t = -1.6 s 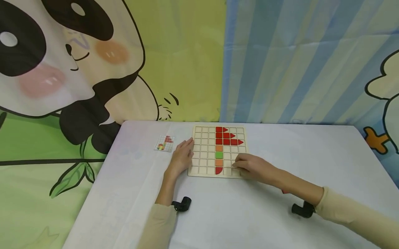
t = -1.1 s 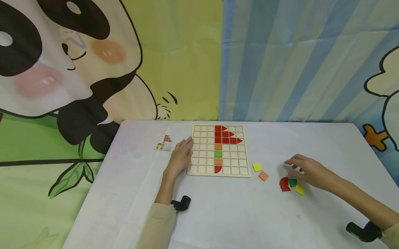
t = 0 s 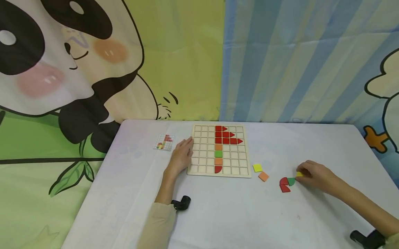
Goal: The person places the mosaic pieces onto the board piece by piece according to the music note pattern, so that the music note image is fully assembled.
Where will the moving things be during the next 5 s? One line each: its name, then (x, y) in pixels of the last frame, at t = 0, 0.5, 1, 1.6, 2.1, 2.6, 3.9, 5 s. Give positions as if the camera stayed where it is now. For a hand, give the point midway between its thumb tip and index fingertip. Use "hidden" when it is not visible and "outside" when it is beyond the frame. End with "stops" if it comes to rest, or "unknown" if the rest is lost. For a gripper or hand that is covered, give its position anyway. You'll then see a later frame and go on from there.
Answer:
yellow square tile: (299, 174) (294, 170) (237, 168) (208, 170) stops
yellow square tile: (257, 167) (257, 167) (257, 167) (257, 167) (257, 167) (257, 167) (257, 168) (246, 158)
right hand: (297, 179) (291, 173) (236, 171) (207, 174) (207, 172) (210, 178) (260, 173) (246, 162)

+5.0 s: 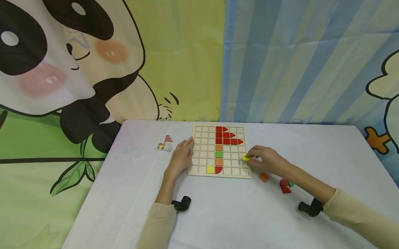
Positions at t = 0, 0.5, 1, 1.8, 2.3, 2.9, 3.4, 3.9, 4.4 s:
yellow square tile: (246, 158) (211, 162) stops
red quarter-circle tile: (284, 183) (284, 183) (284, 183) (284, 183) (284, 183) (284, 183) (284, 183) (283, 182) (280, 173)
right hand: (246, 162) (211, 165) (211, 166) (213, 168) (211, 171) (231, 172) (279, 175) (284, 183) (279, 177)

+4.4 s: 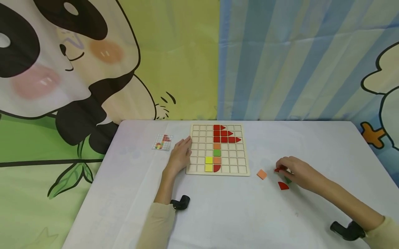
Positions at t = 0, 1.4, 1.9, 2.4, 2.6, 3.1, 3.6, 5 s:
red quarter-circle tile: (277, 170) (209, 152) stops
red quarter-circle tile: (283, 186) (283, 186) (283, 186) (283, 186) (283, 186) (283, 186) (282, 184) (251, 172)
right hand: (277, 174) (205, 154) (204, 155) (216, 158) (241, 161) (283, 175) (282, 188) (248, 174)

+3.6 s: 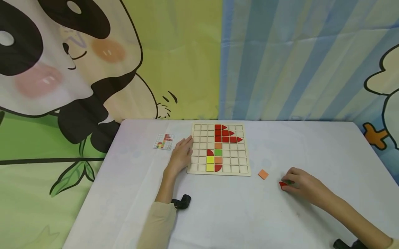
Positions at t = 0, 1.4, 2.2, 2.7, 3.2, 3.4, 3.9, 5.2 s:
red quarter-circle tile: (283, 185) (252, 172) (203, 152) stops
right hand: (283, 189) (250, 174) (200, 154) (201, 154) (201, 154) (204, 156) (250, 166) (262, 183)

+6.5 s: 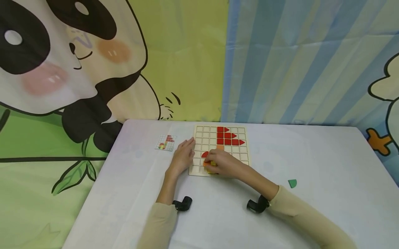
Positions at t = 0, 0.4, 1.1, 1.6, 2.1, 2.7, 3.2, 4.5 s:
green quarter-circle tile: (292, 183) (292, 183) (292, 183) (292, 183) (292, 183) (292, 181) (294, 182) (243, 164)
right hand: (204, 168) (200, 167) (201, 166) (215, 174) (281, 183) (289, 184) (290, 187) (239, 169)

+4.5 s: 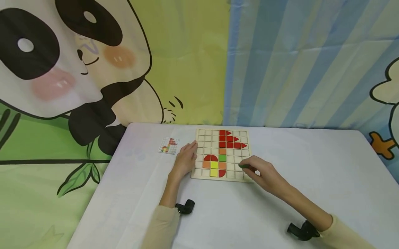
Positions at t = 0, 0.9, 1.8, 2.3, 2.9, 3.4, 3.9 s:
green quarter-circle tile: (244, 166) (208, 173) stops
right hand: (240, 172) (203, 178) (203, 172) (205, 177) (209, 176) (233, 173) (241, 169)

